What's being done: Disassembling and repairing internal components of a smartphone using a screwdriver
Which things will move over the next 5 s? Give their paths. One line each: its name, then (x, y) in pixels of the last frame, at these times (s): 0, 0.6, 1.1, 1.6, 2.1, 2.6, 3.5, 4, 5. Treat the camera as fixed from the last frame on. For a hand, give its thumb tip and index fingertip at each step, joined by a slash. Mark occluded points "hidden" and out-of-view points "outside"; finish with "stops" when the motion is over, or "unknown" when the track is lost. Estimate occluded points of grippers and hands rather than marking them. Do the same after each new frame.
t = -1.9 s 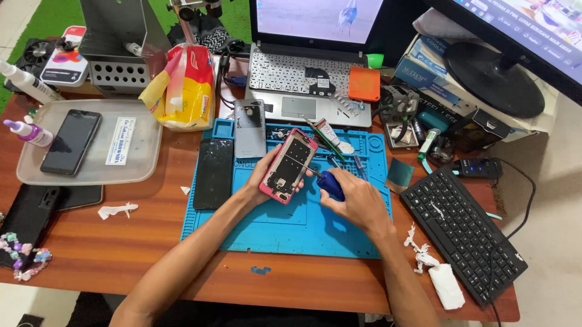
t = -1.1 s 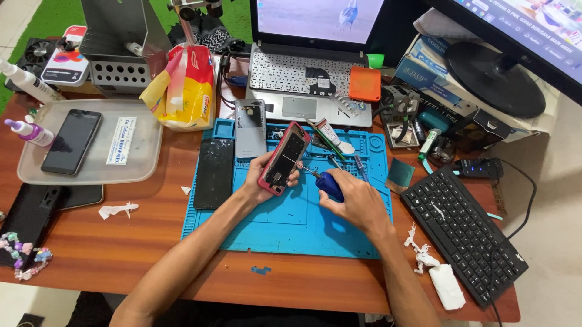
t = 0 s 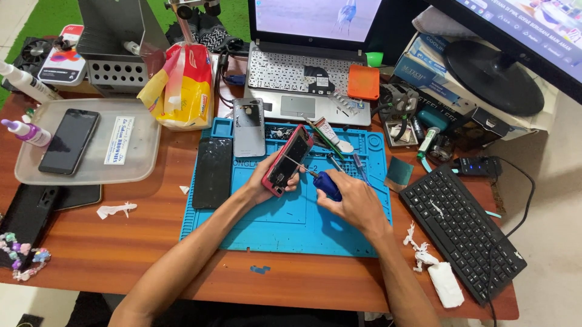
right hand: (315, 192)/(323, 175) (312, 193)/(320, 178) (312, 194)/(319, 180) (314, 191)/(322, 176) (315, 190)/(323, 177) (316, 192)/(323, 178) (313, 192)/(321, 177) (311, 195)/(317, 178) (312, 199)/(315, 184)

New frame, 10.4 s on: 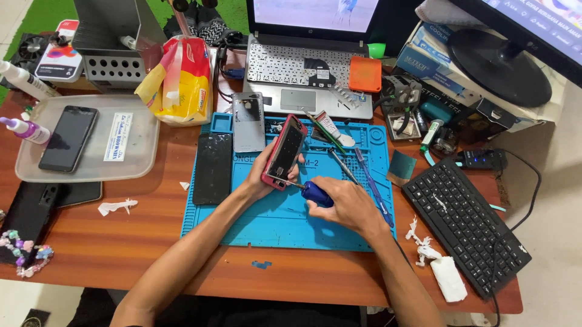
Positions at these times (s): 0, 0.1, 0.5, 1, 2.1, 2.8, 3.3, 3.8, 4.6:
pink smartphone frame: (285, 153) (284, 152) (284, 153) (285, 154) (280, 151) (279, 152) (277, 151) (272, 148) (264, 142)
blue electric screwdriver: (316, 193) (317, 191) (316, 191) (316, 192) (319, 189) (320, 187) (319, 187) (323, 186) (328, 189)
left hand: (272, 130)/(304, 156) (271, 130)/(305, 157) (271, 130)/(304, 159) (273, 130)/(303, 159) (268, 129)/(302, 148) (262, 131)/(299, 146) (259, 131)/(297, 143) (253, 129)/(292, 137) (247, 127)/(280, 137)
right hand: (307, 204)/(309, 186) (307, 201)/(311, 182) (306, 201)/(309, 183) (307, 202)/(310, 185) (310, 198)/(312, 178) (311, 197)/(314, 175) (310, 197)/(313, 175) (313, 197)/(317, 175) (320, 199)/(320, 181)

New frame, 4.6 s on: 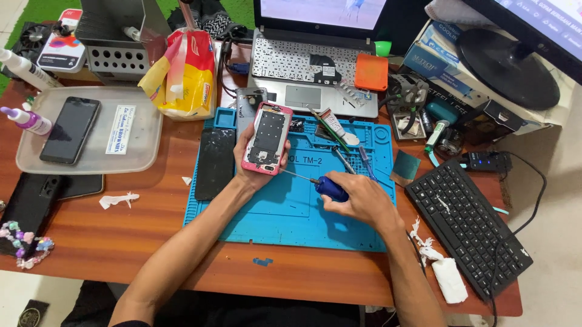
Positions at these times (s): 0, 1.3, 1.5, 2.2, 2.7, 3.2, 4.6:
blue electric screwdriver: (331, 188) (328, 192) (328, 192) (327, 192) (327, 192) (325, 192) (339, 174)
left hand: (251, 123)/(284, 134) (253, 125)/(284, 134) (254, 125)/(284, 135) (254, 125)/(285, 134) (256, 124)/(286, 133) (263, 124)/(292, 130) (285, 140)/(282, 122)
right hand: (323, 198)/(323, 179) (318, 201)/(319, 186) (318, 201)/(319, 186) (316, 202)/(318, 189) (318, 202)/(318, 189) (315, 202)/(316, 183) (329, 178)/(337, 162)

